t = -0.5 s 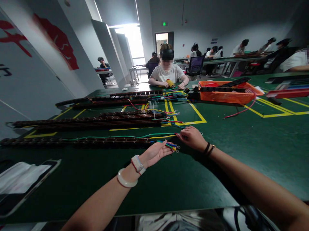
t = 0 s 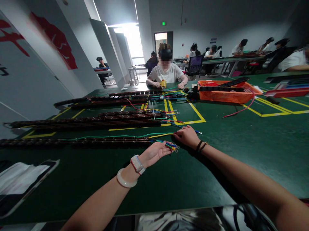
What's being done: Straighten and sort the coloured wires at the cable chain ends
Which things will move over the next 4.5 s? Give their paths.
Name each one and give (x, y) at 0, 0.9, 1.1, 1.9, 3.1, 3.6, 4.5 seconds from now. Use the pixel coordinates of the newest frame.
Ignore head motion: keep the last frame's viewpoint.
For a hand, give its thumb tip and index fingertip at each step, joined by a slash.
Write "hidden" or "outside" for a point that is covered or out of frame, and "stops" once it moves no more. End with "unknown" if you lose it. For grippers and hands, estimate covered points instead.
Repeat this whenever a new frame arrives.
left hand: (167, 142)/(171, 144) (167, 143)/(171, 143) (167, 142)/(170, 144) (166, 142)/(171, 149) (166, 143)/(171, 149) (176, 150)/(177, 163) (176, 151)/(174, 164)
right hand: (173, 135)/(179, 139) (176, 158)/(180, 151) (175, 155)/(178, 150) (173, 142)/(178, 144) (172, 154)/(177, 153) (173, 154)/(178, 153) (175, 138)/(176, 137)

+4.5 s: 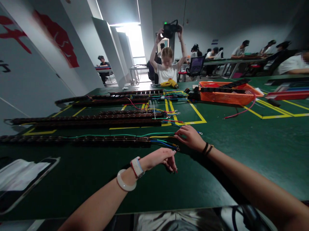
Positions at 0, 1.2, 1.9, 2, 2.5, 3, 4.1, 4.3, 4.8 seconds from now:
blue wire with ring terminal: (168, 145) (161, 141) (154, 141) (154, 141) (165, 139) (168, 138) stops
left hand: (177, 150)/(175, 164) (176, 149)/(176, 159) (164, 138)/(167, 139) (164, 139)/(167, 138) (163, 138)/(169, 138) stops
right hand: (175, 138)/(177, 137) (165, 143)/(168, 142) (167, 143)/(164, 140) (167, 145)/(163, 140) (173, 154)/(167, 143) (180, 159)/(177, 150) (180, 149)/(176, 148) stops

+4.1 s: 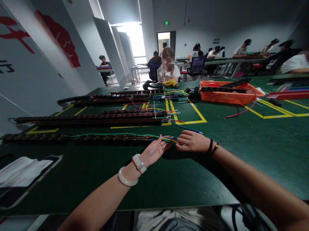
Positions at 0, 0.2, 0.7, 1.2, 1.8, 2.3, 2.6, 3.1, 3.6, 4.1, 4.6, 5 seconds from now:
yellow wire with red terminal: (164, 140) (164, 139) (164, 138) (164, 138) (164, 139) (164, 140) (164, 140) (163, 139) (163, 136) stops
right hand: (180, 148)/(176, 147) (179, 148)/(176, 146) (178, 148)/(178, 146) (179, 132)/(179, 131) (175, 128)/(175, 128) (173, 125)/(174, 126) (174, 128)/(175, 128) (178, 154)/(178, 145) (177, 137)/(182, 139) (175, 133)/(180, 135) (175, 134)/(181, 137) (175, 136)/(182, 136)

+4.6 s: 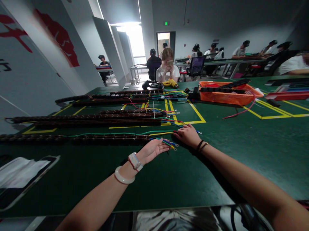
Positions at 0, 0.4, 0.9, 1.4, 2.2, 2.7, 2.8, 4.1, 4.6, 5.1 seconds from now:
short green wire with yellow terminal: (167, 143) (166, 143) (167, 143) (164, 138) stops
left hand: (164, 139)/(168, 141) (164, 139)/(168, 141) (163, 140)/(168, 141) (163, 139)/(169, 145) (164, 140)/(168, 145) (163, 139)/(168, 145) (163, 139)/(168, 145) (171, 145)/(172, 155) stops
right hand: (174, 134)/(180, 137) (174, 136)/(181, 136) (174, 155)/(177, 149) (173, 139)/(177, 141) (172, 139)/(177, 142) (173, 140)/(179, 142) (173, 151)/(179, 147) (171, 144)/(177, 148) (172, 138)/(179, 143) (178, 129)/(179, 130)

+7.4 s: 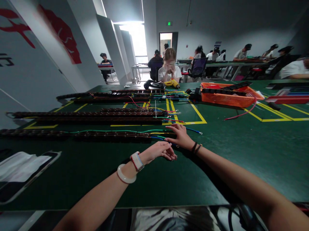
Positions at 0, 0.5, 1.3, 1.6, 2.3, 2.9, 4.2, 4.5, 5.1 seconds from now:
blue wire with ring terminal: (165, 141) (163, 139) (158, 139) (160, 138) (167, 137) (171, 134) (170, 137) stops
left hand: (173, 144)/(174, 154) (174, 144)/(173, 153) (169, 140)/(174, 147) (163, 136)/(167, 139) (165, 135)/(168, 137) (165, 133)/(168, 133) (163, 134)/(168, 136) stops
right hand: (166, 139)/(166, 128) (164, 140)/(166, 135) (163, 139)/(167, 140) (162, 138)/(165, 139) (169, 150)/(165, 139) (178, 151)/(182, 150) (175, 130)/(181, 134) (176, 131)/(183, 135) (179, 155)/(186, 149)

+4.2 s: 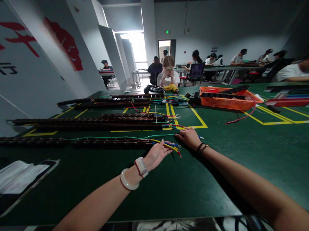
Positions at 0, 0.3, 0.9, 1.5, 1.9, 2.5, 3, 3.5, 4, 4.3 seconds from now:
yellow wire with red terminal: (165, 144) (165, 144) (165, 144) (165, 139) stops
blue wire with ring terminal: (171, 144) (172, 144) (172, 145) (172, 145) (172, 145) (172, 146) (171, 147) (170, 150) stops
left hand: (164, 140)/(170, 142) (164, 140)/(169, 142) (164, 140)/(169, 142) (166, 142)/(170, 143) (167, 143)/(171, 144) (167, 143)/(171, 144) (167, 142)/(172, 144) (166, 143)/(171, 148) stops
right hand: (176, 135)/(182, 139) (177, 137)/(184, 140) (181, 161)/(187, 155) (178, 140)/(184, 144) (176, 138)/(181, 143) (178, 146)/(183, 145) (175, 149)/(181, 151) (175, 142)/(180, 147) (174, 144)/(181, 147) (175, 149)/(182, 149)

